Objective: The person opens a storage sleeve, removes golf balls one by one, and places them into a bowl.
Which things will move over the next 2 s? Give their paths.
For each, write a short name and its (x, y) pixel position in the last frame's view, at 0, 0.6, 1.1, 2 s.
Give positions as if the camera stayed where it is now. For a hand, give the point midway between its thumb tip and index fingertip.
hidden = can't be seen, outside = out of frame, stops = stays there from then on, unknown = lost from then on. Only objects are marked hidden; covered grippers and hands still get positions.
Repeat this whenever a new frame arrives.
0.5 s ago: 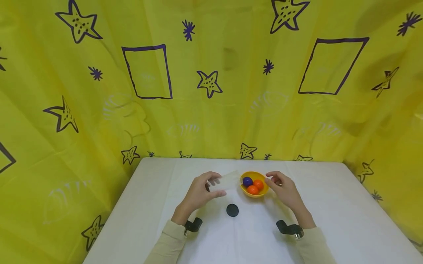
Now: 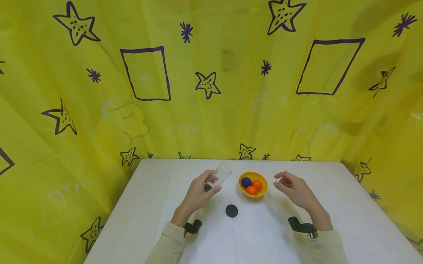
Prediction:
clear plastic tube: (218, 177) (215, 181) (212, 185) (213, 185)
left hand: (223, 180) (220, 185) (217, 187) (208, 193)

